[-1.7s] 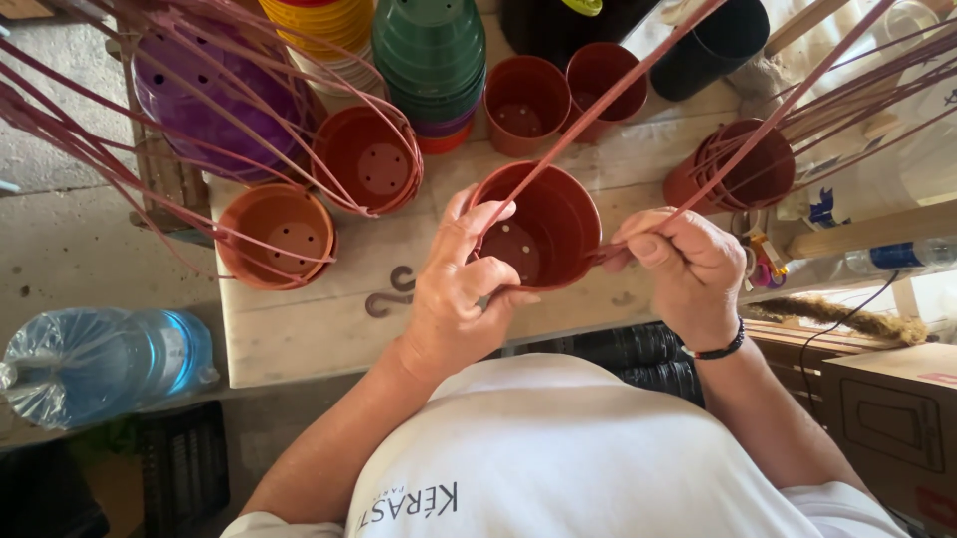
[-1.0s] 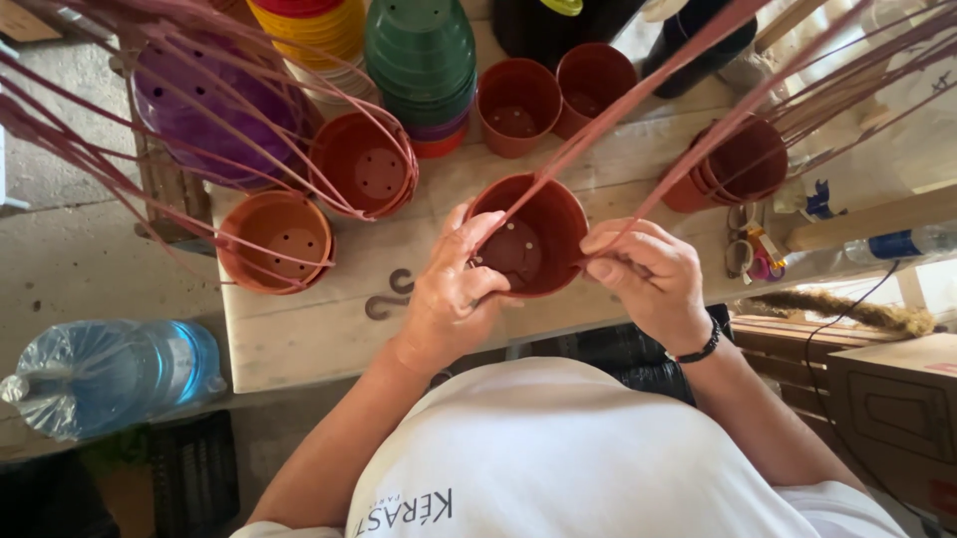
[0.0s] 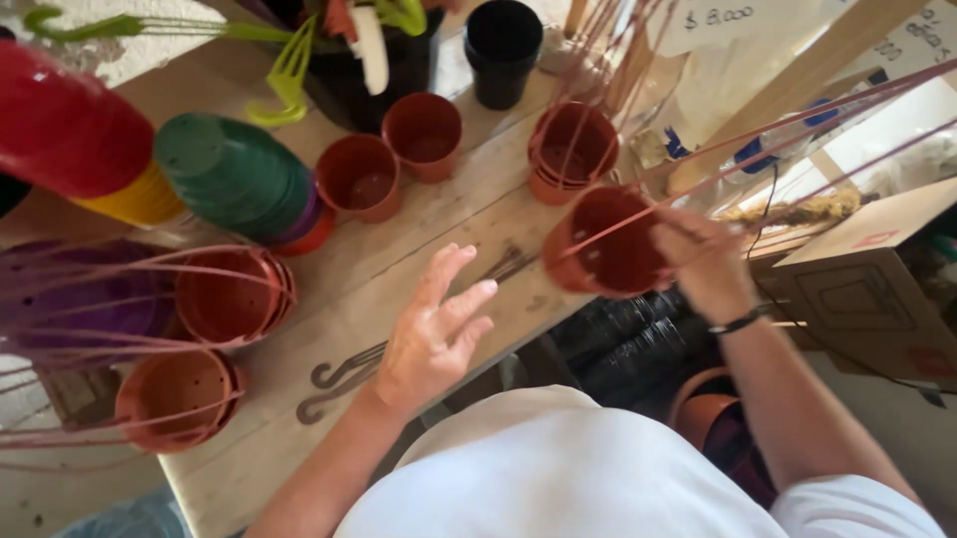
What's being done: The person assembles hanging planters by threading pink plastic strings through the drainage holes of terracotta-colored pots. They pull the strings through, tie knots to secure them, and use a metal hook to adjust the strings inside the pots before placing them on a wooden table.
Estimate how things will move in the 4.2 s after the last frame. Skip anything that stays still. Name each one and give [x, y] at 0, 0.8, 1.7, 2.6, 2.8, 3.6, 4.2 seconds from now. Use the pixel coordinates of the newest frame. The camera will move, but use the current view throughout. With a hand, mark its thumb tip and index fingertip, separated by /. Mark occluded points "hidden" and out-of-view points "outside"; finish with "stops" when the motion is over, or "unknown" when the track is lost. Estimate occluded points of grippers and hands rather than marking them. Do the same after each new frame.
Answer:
terracotta plastic pot with pink hanger: [610, 242] [643, 127] [612, 130] [605, 139] [604, 134] [579, 149] [576, 141]
left hand: [491, 317]/[496, 286] [555, 174]/[548, 141] [563, 171]/[562, 162] [562, 170]/[556, 165] [563, 177]/[559, 171] [558, 183]/[546, 157] [481, 244]/[475, 219]
right hand: [655, 229]/[653, 215] [686, 105]/[682, 97] [651, 107]/[644, 100] [657, 124]/[641, 115] [650, 120]/[635, 114] [610, 147]/[612, 142] [607, 148]/[602, 138]

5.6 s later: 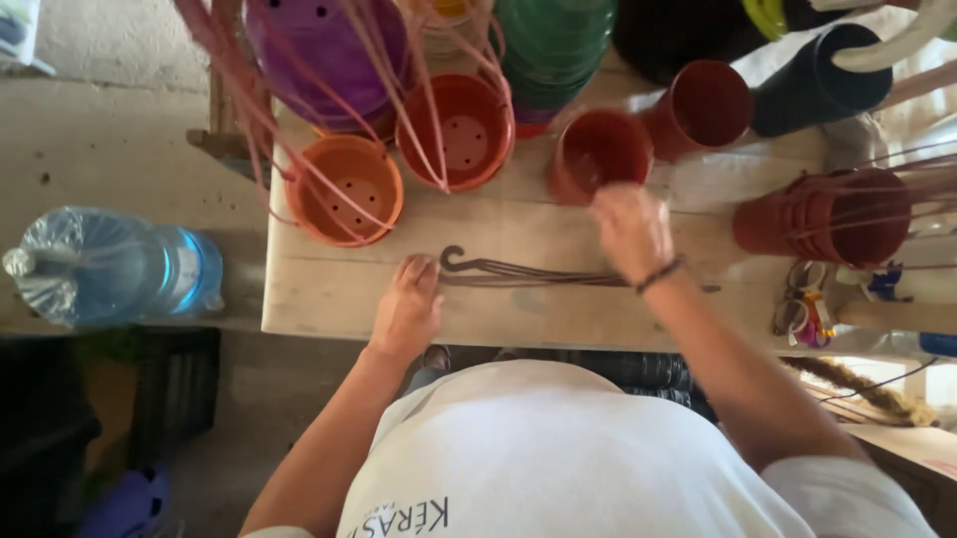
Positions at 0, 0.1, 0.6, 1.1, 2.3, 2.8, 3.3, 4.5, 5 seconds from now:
terracotta plastic pot: [601, 157] [574, 187] [566, 209] [566, 209] [566, 209] [566, 209] [595, 261] [647, 325] [695, 276]
brown three-strand plastic hanger with hook: [553, 284] [553, 284] [561, 286] [591, 303] [880, 405] [931, 429] outside [955, 266] outside
left hand: [440, 303]/[435, 267] [442, 299]/[436, 268] [441, 292]/[440, 280] [526, 304]/[529, 302] [645, 343]/[652, 325] [545, 220]/[506, 201] [563, 244]/[607, 203] [631, 286]/[653, 270] [670, 255]/[706, 210]
right hand: [596, 210]/[596, 199] [574, 239]/[575, 229] [605, 281]/[602, 267] [674, 306]/[675, 295] [688, 355]/[692, 340] [733, 378]/[730, 367] [768, 386]/[765, 371] [701, 314]/[703, 313] [837, 328]/[830, 315]

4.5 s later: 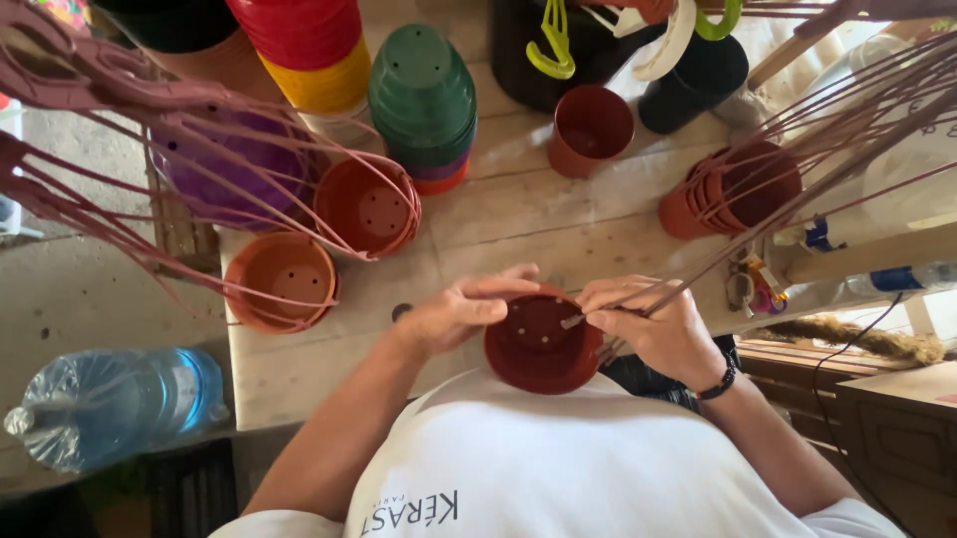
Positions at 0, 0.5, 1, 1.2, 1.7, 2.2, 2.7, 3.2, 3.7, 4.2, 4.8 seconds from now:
terracotta plastic pot: [543, 339] [549, 289] [528, 302] [530, 310] [533, 341] [545, 386] [505, 308] [491, 282] [494, 272] stops
brown three-strand plastic hanger with hook: [770, 221] [820, 311] [846, 365] [831, 414] [784, 493] [781, 410] [758, 194] [650, 160] [550, 146] [469, 164] [510, 156]
left hand: [511, 309]/[537, 288] [519, 276]/[539, 229] [508, 285]/[516, 241] [549, 330]/[538, 269] [572, 369]/[550, 318] [524, 347]/[574, 318] [452, 280]/[477, 244] [450, 264]/[462, 232] [462, 260]/[452, 230] [522, 332]/[516, 312] [538, 326]/[541, 314]
right hand: [585, 318]/[587, 316] [649, 307]/[639, 297] [685, 335]/[674, 322] [672, 371]/[655, 354] [623, 379]/[608, 371] [585, 353]/[572, 347] [611, 309]/[612, 306] [574, 303]/[582, 304] [528, 309]/[529, 302] [521, 305]/[518, 296] [520, 309]/[522, 303]

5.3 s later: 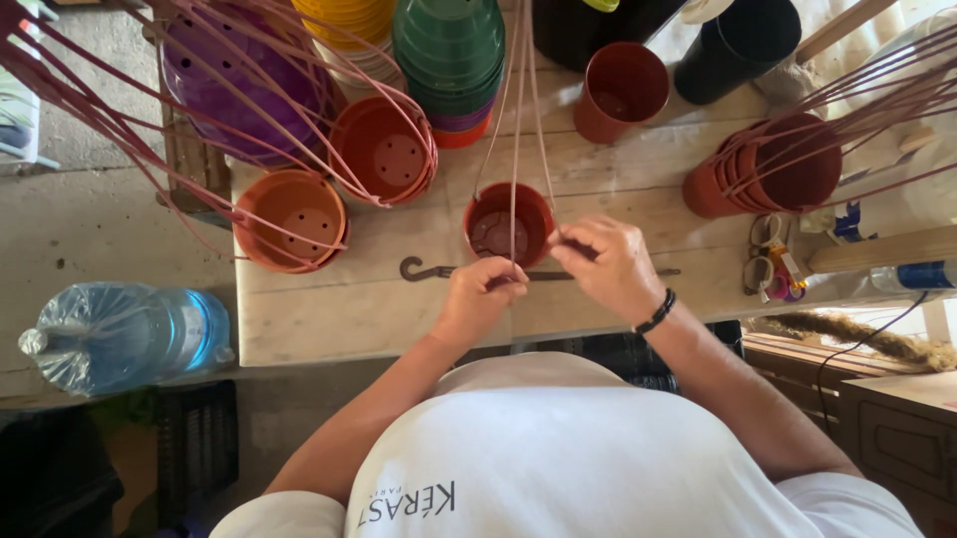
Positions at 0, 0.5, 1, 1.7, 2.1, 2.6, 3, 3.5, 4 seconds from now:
brown three-strand plastic hanger with hook: [519, 105] [515, 110] [523, 102] [527, 100] [526, 99] [528, 97] [564, 103] [587, 107] [594, 92]
left hand: [527, 287]/[524, 279] [503, 282]/[501, 272] [502, 276]/[500, 266] [501, 275]/[499, 264] [500, 275]/[498, 265] [501, 272]/[500, 264] [502, 272]/[500, 262] [502, 268]/[499, 258] [520, 270]/[518, 240]
right hand: [549, 247]/[558, 243] [567, 215]/[569, 212] [554, 206]/[556, 205] [554, 205]/[560, 211] [549, 203]/[553, 197] [550, 201]/[556, 198] [551, 201]/[560, 201] [551, 197]/[557, 197] [514, 266]/[518, 250]

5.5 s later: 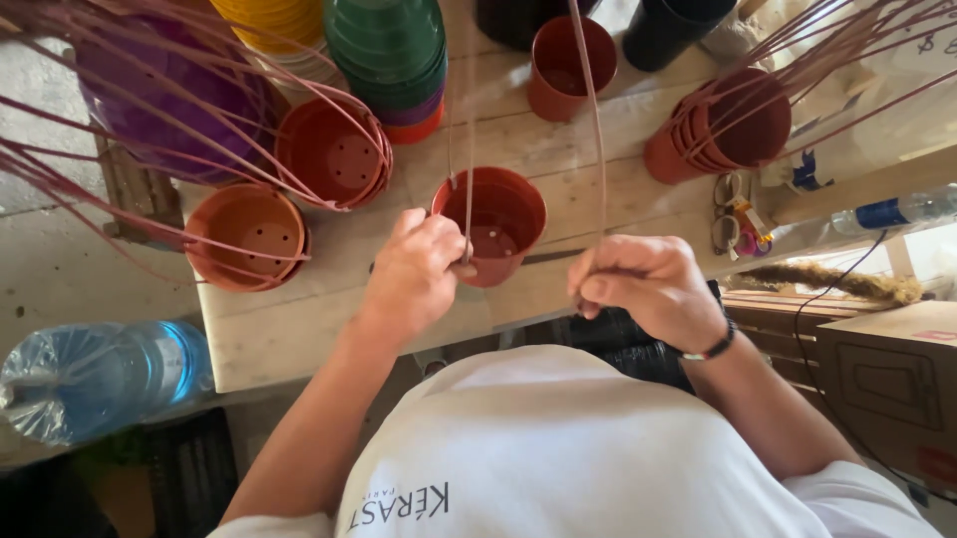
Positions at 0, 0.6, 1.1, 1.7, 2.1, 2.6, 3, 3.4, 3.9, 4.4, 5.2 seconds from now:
terracotta plastic pot: [490, 224] [490, 254] [499, 251] [494, 231] [492, 220] [458, 180] stops
terracotta plastic pot: [571, 66] [571, 66] [571, 66] [571, 66] [571, 66] [571, 66] [567, 70] [564, 160] stops
brown three-strand plastic hanger with hook: [516, 90] [481, 141] [537, 135] [565, 97] [546, 82] [455, 55] [415, 57] [425, 58] stops
brown three-strand plastic hanger with hook: [500, 266] [500, 266] [500, 266] [500, 266] [500, 266] [500, 266] [500, 266] [500, 266] [500, 269] [555, 307] [750, 307]
left hand: [455, 264]/[455, 263] [458, 305]/[452, 312] [469, 294]/[472, 309] [460, 273]/[470, 286] [455, 261]/[466, 274] [434, 224]/[438, 228] [433, 221]/[435, 203] [427, 226]/[434, 192] [385, 295]/[385, 274] [474, 312]/[464, 263] [584, 302]/[601, 302]
right hand: [579, 287]/[577, 291] [557, 265]/[559, 257] [566, 250]/[570, 246] [548, 236]/[555, 241] [551, 224]/[552, 217] [568, 206]/[563, 190] [573, 141]/[576, 97] [577, 208]/[576, 197] [574, 260]/[563, 245] [643, 299]/[639, 291] [606, 302]/[613, 294]

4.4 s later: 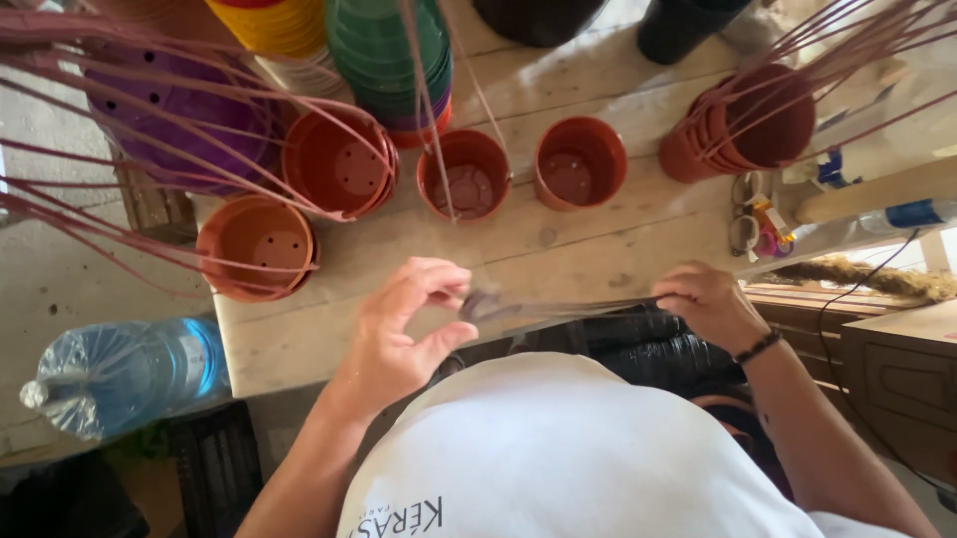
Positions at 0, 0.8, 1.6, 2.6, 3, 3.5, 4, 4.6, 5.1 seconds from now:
terracotta plastic pot: [580, 163] [580, 163] [580, 163] [624, 298] [630, 334] [620, 354] [616, 363] [649, 375] [654, 362]
brown three-strand plastic hanger with hook: [568, 309] [767, 317] [883, 351] [915, 326] [881, 319] [869, 355] [853, 402] [906, 355] outside
left hand: [483, 327]/[472, 277] [596, 310]/[614, 310] [579, 247]/[586, 194] [596, 377]/[581, 312] [612, 405]/[584, 346] [612, 425]/[588, 373] [627, 434]/[585, 384] [635, 451]/[600, 385] [618, 422]/[590, 375]
right hand: [659, 302]/[655, 294] [618, 312]/[626, 305] [689, 302]/[697, 298] [766, 318]/[769, 298] [736, 311]/[734, 291] [703, 321]/[710, 302] [674, 338]/[685, 327] [733, 335]/[742, 318] [935, 358]/outside

